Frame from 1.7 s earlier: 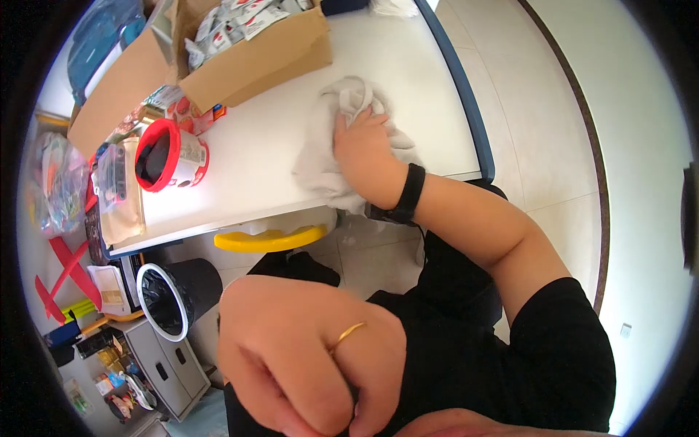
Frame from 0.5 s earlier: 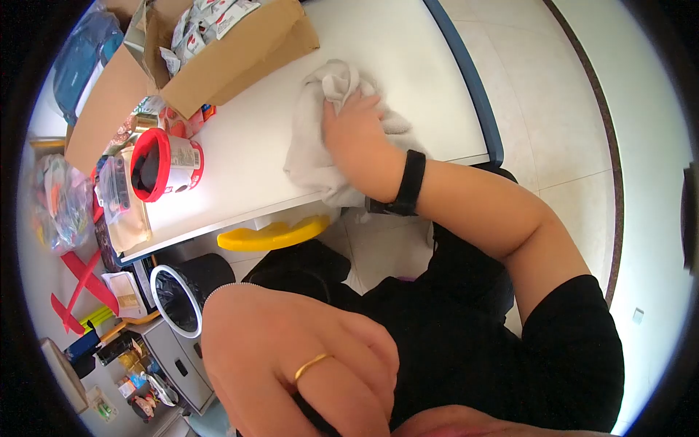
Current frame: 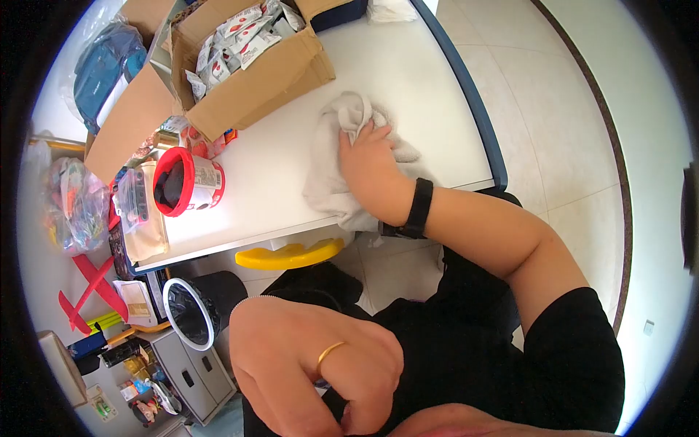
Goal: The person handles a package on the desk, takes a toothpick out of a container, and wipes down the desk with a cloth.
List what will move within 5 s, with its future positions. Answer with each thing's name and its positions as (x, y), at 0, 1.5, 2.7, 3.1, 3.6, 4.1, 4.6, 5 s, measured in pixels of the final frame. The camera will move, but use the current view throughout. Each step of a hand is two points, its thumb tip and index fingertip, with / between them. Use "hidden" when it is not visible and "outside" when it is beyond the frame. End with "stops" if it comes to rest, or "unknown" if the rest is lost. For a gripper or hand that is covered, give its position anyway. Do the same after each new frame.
light gray cloth: (349, 162) (349, 161) (349, 161) (348, 163) (350, 152) (352, 157) (375, 162) (370, 163)
wooden toothpick: hidden (339, 418) (398, 365) (404, 415) (456, 425) stops
left hand: outside/(322, 431) outside/(340, 417) (355, 384)/(369, 385) outside/(369, 427) (389, 225)/(384, 225) (371, 195)/(336, 167) (337, 171)/(332, 142) (373, 221)/(358, 180)
right hand: (367, 163)/(347, 127) (363, 163)/(347, 130) (358, 163)/(346, 128) (365, 164)/(346, 129) (354, 160)/(345, 127) (363, 132)/(358, 106) (409, 174)/(421, 158) (386, 167)/(388, 126)

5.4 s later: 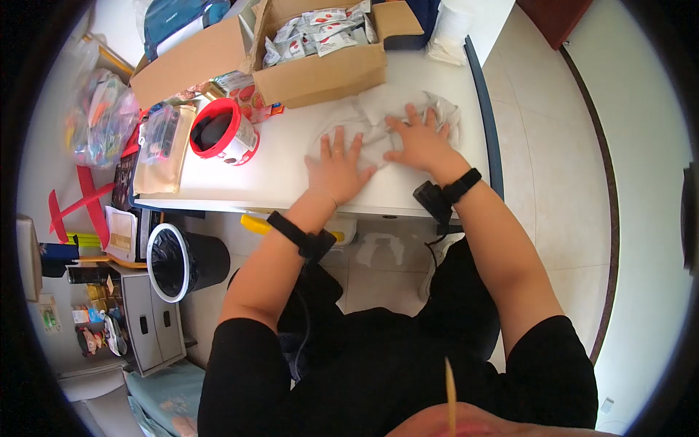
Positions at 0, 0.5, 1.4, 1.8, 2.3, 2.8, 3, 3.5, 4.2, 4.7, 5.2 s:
light gray cloth: (380, 129) (354, 113) (360, 146) (351, 115) (356, 148) (361, 179) (339, 200) (222, 201) (263, 198) (216, 182) (280, 179)
left hand: (371, 170)/(357, 136) (308, 148)/(308, 134) (343, 194)/(325, 157) (354, 150)/(332, 117) (367, 188)/(341, 148) (364, 213)/(347, 191) (330, 223)/(317, 218) (211, 204)/(197, 195) (271, 213)/(254, 195) (216, 193)/(209, 186) (277, 196)/(273, 191)
right hand: (390, 159)/(392, 121) (416, 116)/(425, 100) (389, 163)/(405, 125) (381, 124)/(394, 88) unknown

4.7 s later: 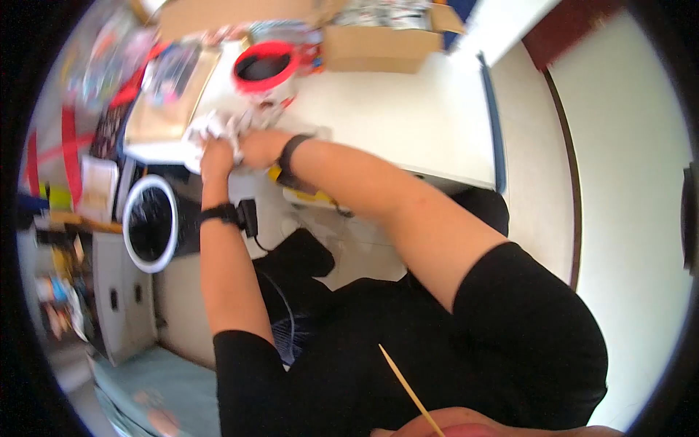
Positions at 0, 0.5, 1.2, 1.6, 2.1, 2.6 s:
light gray cloth: (235, 131) (312, 136) (435, 130) (404, 134) (471, 146) (475, 118)
left hand: (231, 144)/(222, 136) (304, 152)/(297, 149) (417, 148)/(411, 142) (400, 137)/(380, 127) (474, 172)/(466, 154) (463, 129)/(462, 114)
right hand: (243, 160)/(241, 155) (317, 165)/(304, 160) (446, 164)/(437, 154) (414, 164)/(408, 152) (488, 188)/(494, 166) (492, 142)/(495, 130)

